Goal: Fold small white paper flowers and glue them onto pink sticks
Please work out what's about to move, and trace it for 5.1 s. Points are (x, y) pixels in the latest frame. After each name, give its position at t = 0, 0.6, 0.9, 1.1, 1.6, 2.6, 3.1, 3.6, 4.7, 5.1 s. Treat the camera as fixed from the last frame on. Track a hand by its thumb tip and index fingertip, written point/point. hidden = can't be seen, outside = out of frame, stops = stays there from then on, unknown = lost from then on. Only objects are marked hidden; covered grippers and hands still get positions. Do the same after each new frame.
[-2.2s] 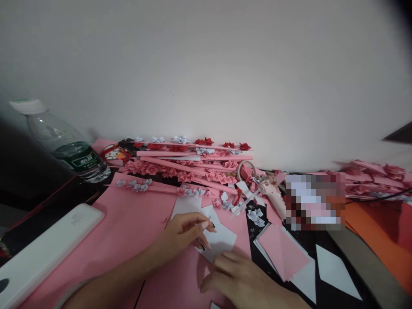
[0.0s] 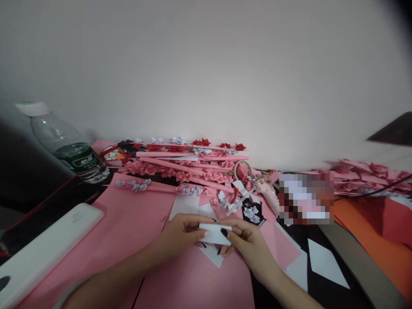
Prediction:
small white paper square: (215, 234) (216, 235) (215, 235) (215, 234) (215, 234) (212, 241) (213, 259) (210, 243) (219, 237) (216, 235)
left hand: (210, 233)/(216, 224) (209, 230)/(217, 224) (208, 229)/(217, 223) (208, 228)/(216, 223) (208, 228)/(215, 224) (212, 241)/(209, 245) (215, 262)/(210, 266) (213, 247)/(205, 253) (208, 238)/(207, 222) (211, 248)/(216, 224)
right hand: (223, 230)/(216, 223) (223, 230)/(215, 223) (224, 230)/(216, 222) (223, 231)/(215, 222) (223, 232)/(215, 221) (220, 240)/(214, 233) (217, 250)/(222, 264) (233, 225)/(243, 244) (228, 227)/(235, 241) (221, 245)/(223, 231)

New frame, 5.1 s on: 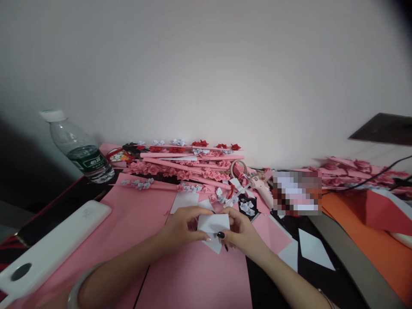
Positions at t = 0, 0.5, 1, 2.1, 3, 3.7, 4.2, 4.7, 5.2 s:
small white paper square: (214, 225) (213, 221) (214, 225) (214, 217) (212, 218) (220, 210) (212, 218) (216, 212) (215, 213)
left hand: (210, 236)/(214, 216) (206, 215)/(210, 222) (205, 218)/(212, 215) (207, 217)/(208, 224) (198, 211)/(205, 211) (208, 213)/(213, 216) (209, 218)/(208, 229) (207, 212)/(210, 231) (211, 215)/(207, 232)
right hand: (218, 232)/(220, 222) (220, 219)/(215, 219) (228, 221)/(220, 215) (220, 219)/(215, 224) (238, 218)/(228, 215) (230, 215)/(228, 229) (222, 224)/(223, 246) (221, 219)/(215, 229) (220, 213)/(223, 233)

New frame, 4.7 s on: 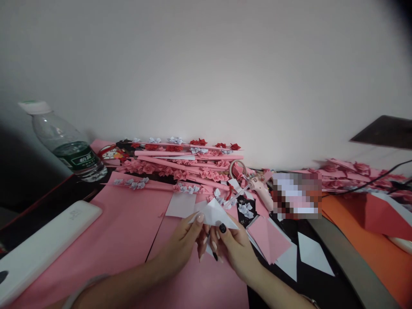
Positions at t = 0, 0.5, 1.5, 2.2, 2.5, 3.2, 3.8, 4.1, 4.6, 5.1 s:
small white paper square: (214, 215) (213, 216) (216, 212) (215, 213) (217, 219) (213, 212) (212, 210) (213, 211) (213, 204) (214, 208)
right hand: (219, 224)/(213, 233) (218, 217)/(221, 238) (219, 217)/(211, 218) (221, 220)/(220, 233) (218, 219)/(218, 235) (220, 214)/(219, 226) (221, 214)/(222, 226) (224, 212)/(225, 227) (217, 216)/(218, 230) (221, 216)/(222, 212)

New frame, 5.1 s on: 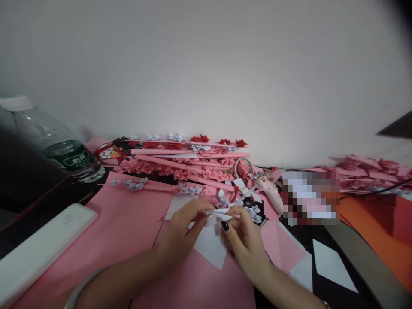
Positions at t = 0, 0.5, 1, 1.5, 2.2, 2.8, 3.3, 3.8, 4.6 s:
small white paper square: (218, 214) (218, 223) (220, 228) (218, 236) (217, 238) (218, 229) (217, 231) (217, 233) (215, 223)
left hand: (207, 216)/(213, 211) (212, 224)/(218, 215) (218, 227)/(226, 230) (221, 236)/(226, 245) (224, 240)/(231, 252) (217, 233)/(218, 251) (218, 235)/(217, 252) (220, 241)/(216, 246) (216, 225)/(214, 233)
right hand: (226, 223)/(226, 218) (228, 226)/(226, 231) (224, 232)/(222, 225) (221, 236)/(216, 237) (223, 241)/(224, 250) (226, 230)/(222, 234) (223, 228)/(231, 239) (218, 233)/(227, 253) (221, 225)/(233, 240)

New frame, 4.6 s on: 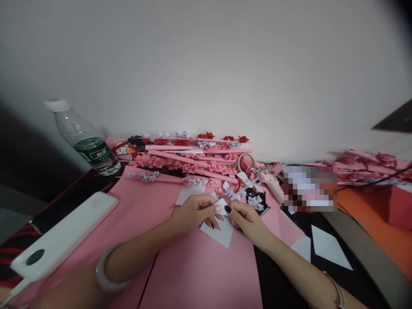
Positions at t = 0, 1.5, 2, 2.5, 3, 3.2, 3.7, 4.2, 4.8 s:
small white paper square: (221, 208) (219, 210) (221, 211) (217, 211) (219, 219) (221, 221) (223, 223) stops
left hand: (223, 209)/(220, 216) (224, 209)/(221, 216) (221, 211)/(221, 216) (220, 215)/(226, 210) (222, 224)/(230, 218) (223, 227)/(232, 205) (224, 228)/(230, 201) (224, 228)/(231, 201) (224, 227)/(227, 200)
right hand: (227, 209)/(238, 222) (227, 211)/(234, 226) (228, 212)/(233, 222) (225, 218)/(220, 218) (226, 214)/(228, 219) (227, 213)/(230, 221) (226, 215)/(230, 221) (226, 214)/(231, 221) (226, 214)/(231, 218)

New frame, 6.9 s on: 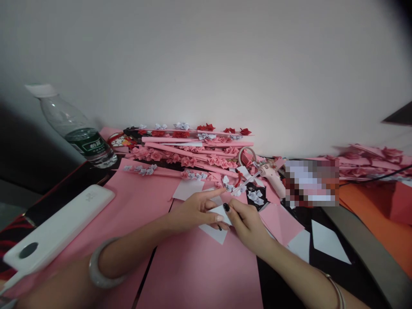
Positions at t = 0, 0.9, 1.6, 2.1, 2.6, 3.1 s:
small white paper square: (221, 214) (222, 203) (224, 201) (225, 207) (224, 211) (220, 210)
left hand: (225, 219)/(228, 188) (221, 204)/(220, 178) (223, 209)/(221, 197) (227, 215)/(219, 223) (226, 213)/(229, 221) (226, 211)/(228, 218)
right hand: (228, 208)/(237, 221) (230, 205)/(236, 220) (230, 204)/(229, 197) (237, 210)/(229, 192) (239, 210)/(227, 209) (238, 213)/(228, 208)

